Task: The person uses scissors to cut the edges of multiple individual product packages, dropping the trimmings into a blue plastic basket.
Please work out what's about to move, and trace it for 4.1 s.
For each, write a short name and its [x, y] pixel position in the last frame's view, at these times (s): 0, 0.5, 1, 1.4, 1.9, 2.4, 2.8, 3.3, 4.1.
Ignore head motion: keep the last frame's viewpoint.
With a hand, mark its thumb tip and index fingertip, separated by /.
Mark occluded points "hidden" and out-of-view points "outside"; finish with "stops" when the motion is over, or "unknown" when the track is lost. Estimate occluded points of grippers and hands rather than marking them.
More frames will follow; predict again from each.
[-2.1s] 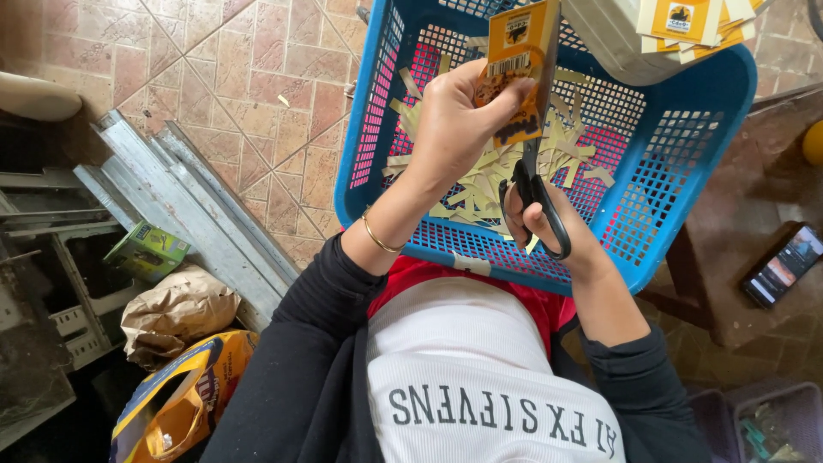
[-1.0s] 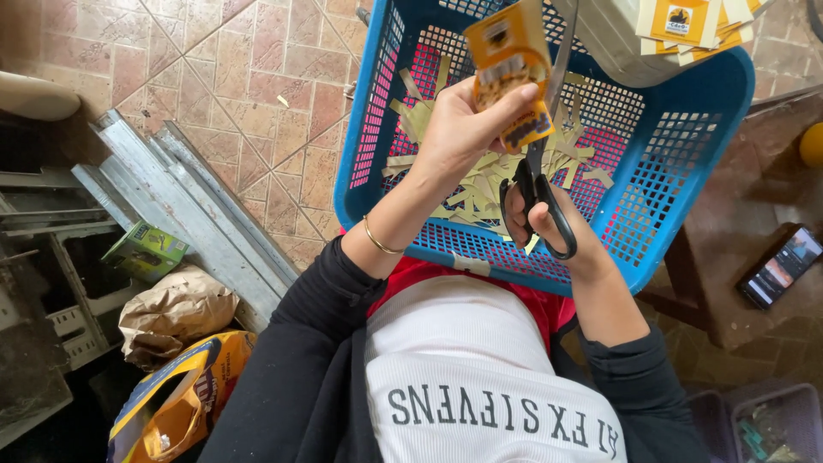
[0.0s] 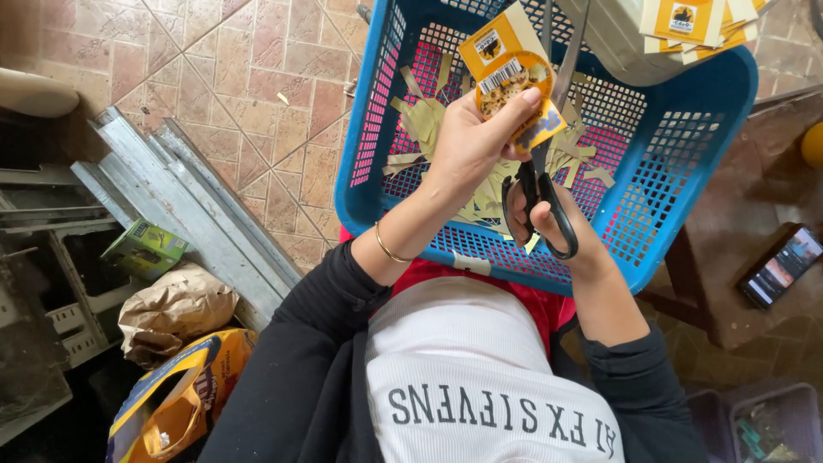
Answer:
right hand: [541, 211]/[517, 212] [543, 209]/[518, 213] [544, 208]/[520, 214] [543, 206]/[520, 212] [542, 207]/[522, 212] [540, 207]/[521, 214] [536, 208]/[521, 215] [534, 205]/[528, 221] [532, 206]/[529, 225]

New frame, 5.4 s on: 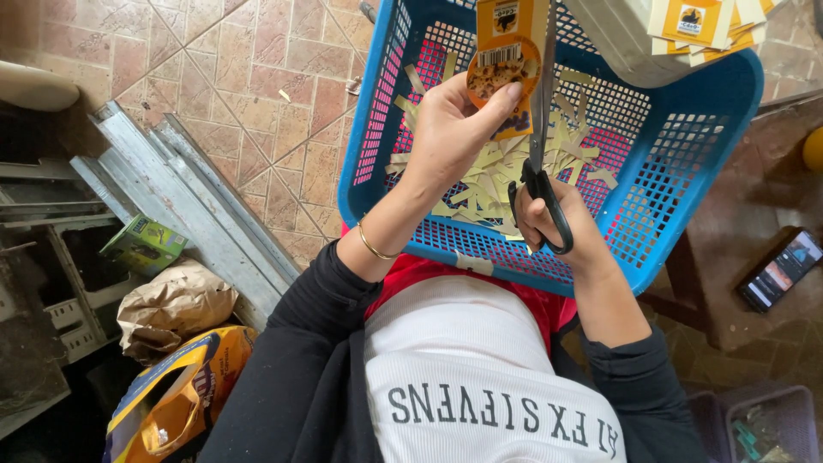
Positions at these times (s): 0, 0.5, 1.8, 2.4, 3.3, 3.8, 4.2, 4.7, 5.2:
black-handled scissors: [538, 145] [535, 145] [529, 147] [520, 149] stops
yellow printed product label: [504, 67] [502, 65] [492, 54] [494, 82] [490, 101] [488, 100] [485, 99] [491, 110] [492, 108]
left hand: [516, 88]/[518, 97] [512, 88]/[513, 95] [504, 64]/[501, 50] [513, 90]/[489, 87] [511, 104]/[509, 92] [512, 112]/[501, 101] [510, 109]/[498, 96] [516, 121]/[505, 108] [521, 125]/[512, 113]
right hand: [527, 206]/[532, 225] [527, 205]/[534, 227] [520, 207]/[529, 236] [519, 212]/[494, 215] [511, 209]/[495, 211] [510, 208]/[488, 199] [509, 207]/[483, 205] [517, 206]/[483, 203] [517, 208]/[488, 211]

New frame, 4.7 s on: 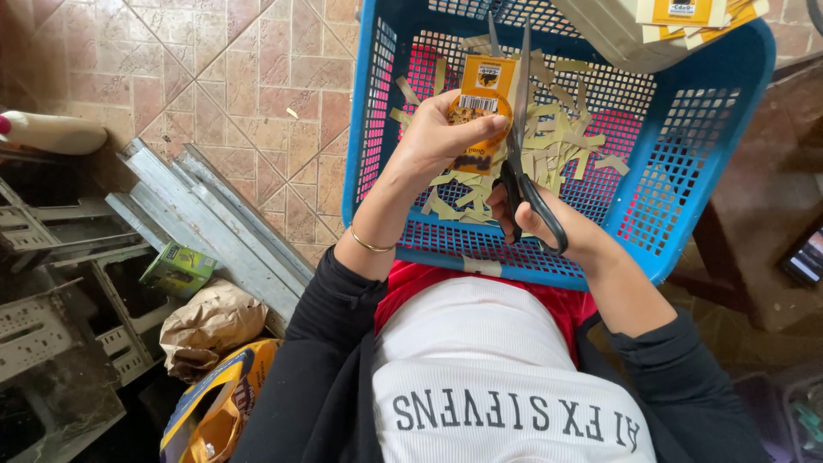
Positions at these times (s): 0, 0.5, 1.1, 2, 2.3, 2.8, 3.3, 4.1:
left hand: [508, 122]/[497, 109] [511, 127]/[502, 115] [513, 129]/[502, 118] [505, 125]/[498, 114] [496, 120]/[498, 117] [492, 120]/[492, 116] [492, 119]/[490, 122] [491, 119]/[485, 128]
right hand: [517, 207]/[485, 205] [518, 208]/[492, 212] [525, 209]/[497, 215] [526, 206]/[500, 216] [526, 207]/[513, 226] [524, 208]/[518, 230] stops

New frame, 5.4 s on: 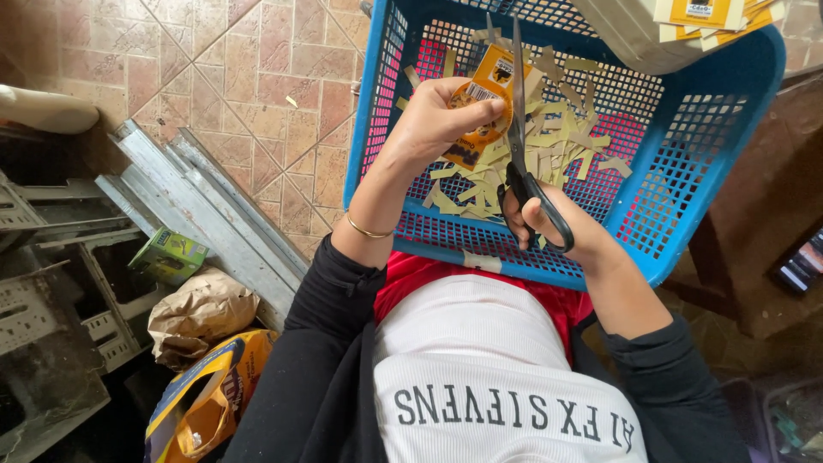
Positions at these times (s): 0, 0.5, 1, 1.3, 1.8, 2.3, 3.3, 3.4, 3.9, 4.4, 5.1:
yellow printed product label: [484, 105] [482, 104] [480, 106] [480, 106] [490, 119] [486, 121] [480, 121] [482, 121] [491, 120] [497, 123] [506, 121]
left hand: [503, 101]/[494, 117] [501, 102]/[485, 120] [499, 102]/[476, 120] [498, 103]/[480, 121] [512, 119]/[510, 122] [508, 104]/[505, 107] [504, 101]/[499, 112] [503, 101]/[495, 113] [510, 100]/[512, 98] [514, 101]/[518, 98] [516, 98]/[521, 95]

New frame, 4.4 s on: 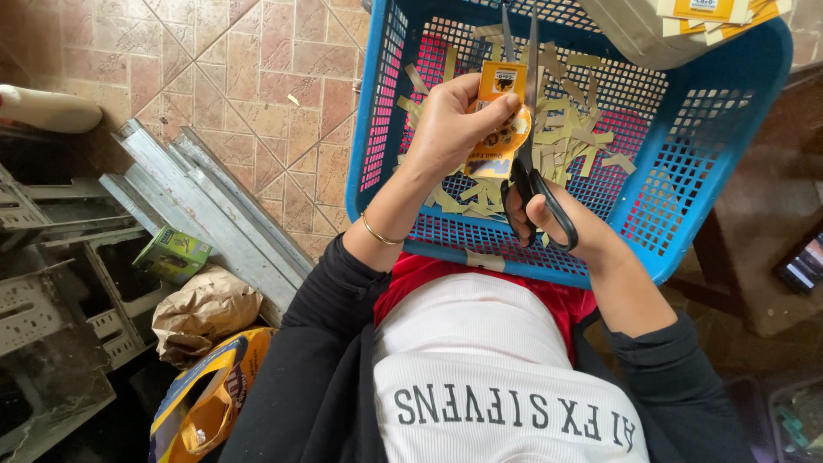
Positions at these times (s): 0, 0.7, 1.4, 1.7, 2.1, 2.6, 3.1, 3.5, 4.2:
black-handled scissors: [526, 144] [532, 143] [534, 143] [534, 143] [536, 141] [541, 136] [527, 142] [532, 138] [529, 133]
yellow printed product label: [499, 120] [508, 118] [511, 117] [511, 117] [512, 118] [502, 112] [497, 110] [499, 111] [492, 100]
left hand: [516, 98]/[520, 94] [518, 95]/[522, 92] [520, 95]/[523, 93] [520, 94]/[524, 92] [520, 95]/[526, 92] [510, 87]/[513, 84] [503, 85]/[500, 90] [503, 85]/[499, 90] [491, 75]/[493, 67]
right hand: [536, 202]/[519, 226] [538, 195]/[516, 217] [537, 194]/[524, 218] [535, 194]/[527, 217] [530, 194]/[529, 221] [533, 189]/[536, 216] [522, 198]/[519, 217] [521, 185]/[522, 214] [514, 181]/[519, 200]

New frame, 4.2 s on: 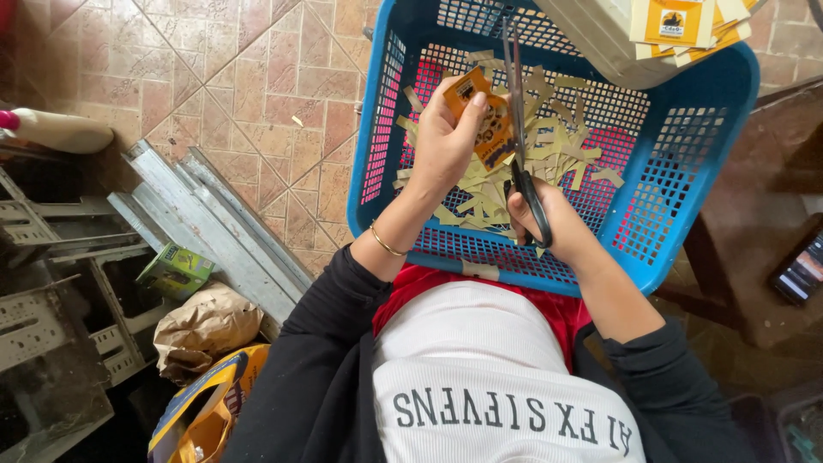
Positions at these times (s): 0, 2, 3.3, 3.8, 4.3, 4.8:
black-handled scissors: [519, 149] [508, 171] [509, 172] [512, 171] [518, 161] [517, 159]
yellow printed product label: [673, 15] [673, 15] [673, 15] outside outside [486, 59]
right hand: [506, 193]/[512, 212] [492, 207]/[507, 222] [496, 200]/[504, 215] [500, 201]/[507, 215] [505, 194]/[508, 208] [507, 203]/[505, 222]

